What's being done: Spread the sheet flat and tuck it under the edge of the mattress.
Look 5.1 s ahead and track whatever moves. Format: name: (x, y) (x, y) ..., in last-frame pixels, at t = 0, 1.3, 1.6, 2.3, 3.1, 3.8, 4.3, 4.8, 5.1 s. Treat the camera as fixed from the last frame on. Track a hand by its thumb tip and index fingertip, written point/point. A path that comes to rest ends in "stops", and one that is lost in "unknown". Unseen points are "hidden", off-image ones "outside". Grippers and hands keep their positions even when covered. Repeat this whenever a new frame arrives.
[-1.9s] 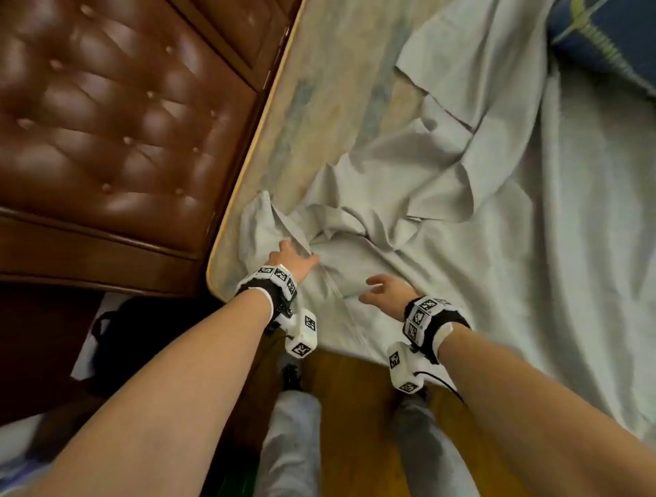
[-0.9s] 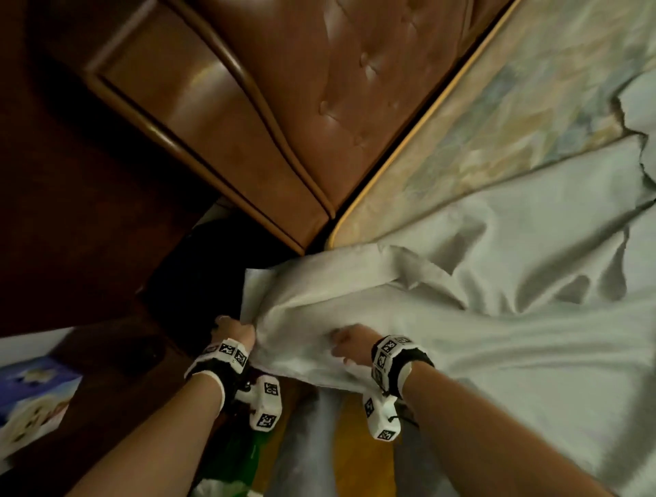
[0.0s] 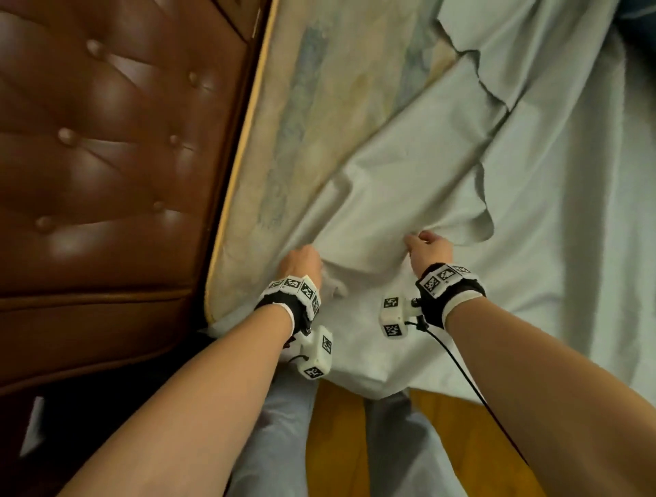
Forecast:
light grey bed sheet: (512, 195) (486, 128) stops
left hand: (312, 268)/(313, 268) outside outside outside outside outside outside outside outside
right hand: (403, 237)/(404, 240) outside outside outside outside outside outside outside outside

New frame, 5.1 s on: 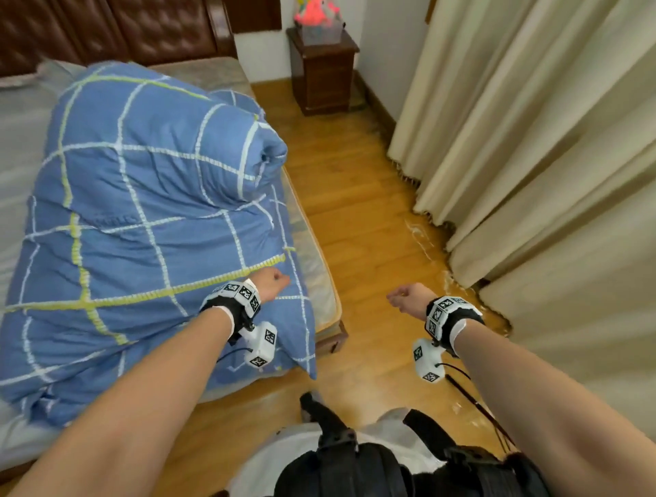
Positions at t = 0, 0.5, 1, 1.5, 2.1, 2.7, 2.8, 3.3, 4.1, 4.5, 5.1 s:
light grey bed sheet: (20, 154) (20, 154) (20, 154) (20, 154) (20, 154) (20, 154) (20, 154) (20, 154) (232, 223) (249, 210) (327, 192)
blue checked quilt: (149, 225) (149, 225) (149, 225) (198, 252) (48, 130) (42, 193) (42, 200) (210, 183) stops
left hand: (288, 281)/(280, 290) (271, 287)/(257, 295) (287, 317)/(269, 338) (258, 295)/(263, 301) (87, 164)/(95, 179) (38, 212)/(25, 217) (51, 227)/(41, 233) (183, 267)/(177, 274) (279, 297)/(270, 296) (268, 290)/(275, 297) (336, 264)/(343, 277)
right hand: (388, 300)/(389, 302) (321, 220)/(324, 229) (285, 272)/(293, 275) (262, 246)/(261, 246) (62, 71)/(61, 82) (81, 166)/(80, 168) (96, 186)/(98, 185) (196, 228)/(193, 228) (267, 259)/(267, 260) (274, 262)/(274, 261) (320, 241)/(323, 237)

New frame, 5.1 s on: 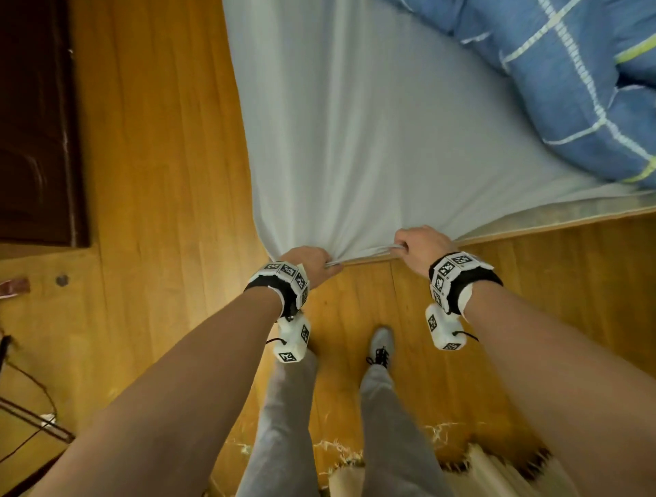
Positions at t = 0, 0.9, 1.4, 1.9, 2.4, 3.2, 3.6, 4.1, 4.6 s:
light grey bed sheet: (390, 133) outside outside outside outside outside outside outside outside
left hand: (341, 264)/(321, 273) (319, 353)/(312, 327) (567, 317)/(532, 291) outside outside outside outside outside outside
right hand: (391, 244)/(401, 252) (429, 342)/(429, 341) outside outside outside outside outside outside outside

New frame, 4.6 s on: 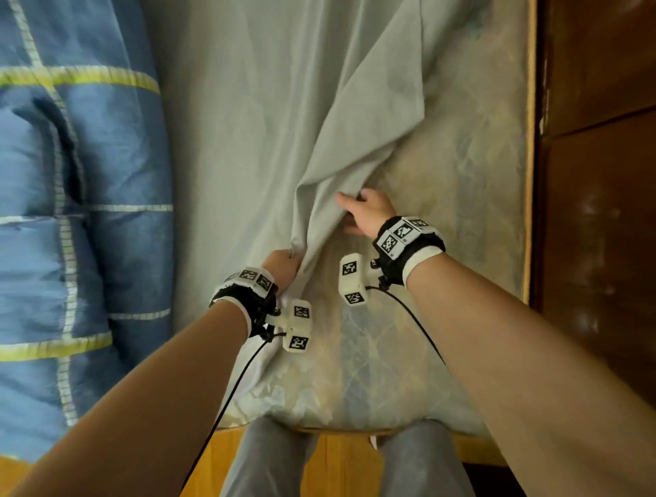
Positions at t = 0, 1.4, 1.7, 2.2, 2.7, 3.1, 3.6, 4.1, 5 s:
light grey bed sheet: (266, 133) (392, 306) (409, 356) (399, 378) (355, 387) (349, 409) (375, 434) (380, 358) (401, 277)
left hand: (299, 252)/(300, 271) outside/(438, 467) outside/(446, 495) outside/(342, 485) (268, 447)/(277, 428) (276, 478)/(276, 467) outside/(310, 492) (363, 473)/(367, 442) (435, 388)/(445, 336)
right hand: (335, 194)/(339, 199) outside outside outside (341, 451)/(356, 420) (332, 468)/(341, 469) outside (430, 485)/(433, 466) (482, 351)/(509, 352)

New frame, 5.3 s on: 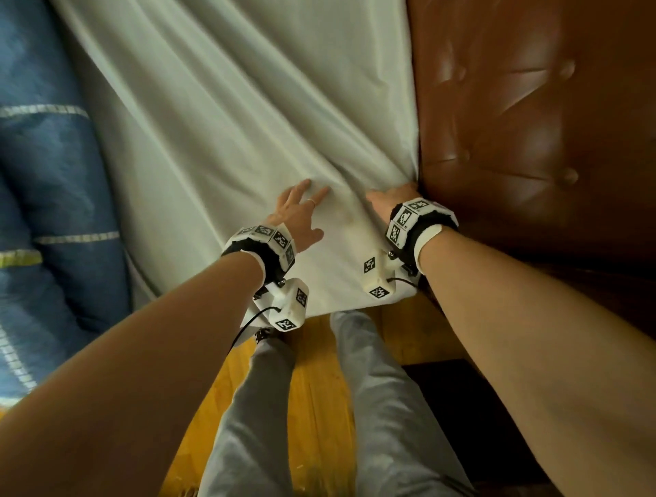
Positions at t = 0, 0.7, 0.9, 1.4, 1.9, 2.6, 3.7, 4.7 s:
light grey bed sheet: (256, 123) outside outside outside outside outside outside outside
left hand: (320, 232)/(324, 187) outside outside outside outside outside outside outside
right hand: (373, 193)/(394, 199) outside outside outside outside outside outside outside

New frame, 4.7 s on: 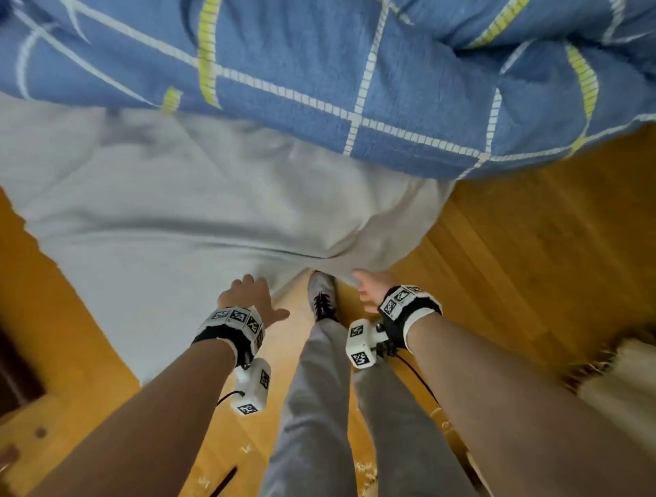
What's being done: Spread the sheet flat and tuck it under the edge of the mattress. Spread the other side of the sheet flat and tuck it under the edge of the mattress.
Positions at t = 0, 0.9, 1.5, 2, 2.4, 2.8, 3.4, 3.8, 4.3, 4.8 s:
light grey bed sheet: (226, 195) (156, 250) outside stops
left hand: (289, 309)/(261, 289) (196, 398)/(191, 387) outside outside outside outside outside outside outside outside
right hand: (348, 269)/(354, 286) (264, 374)/(264, 384) outside outside outside outside outside outside outside outside

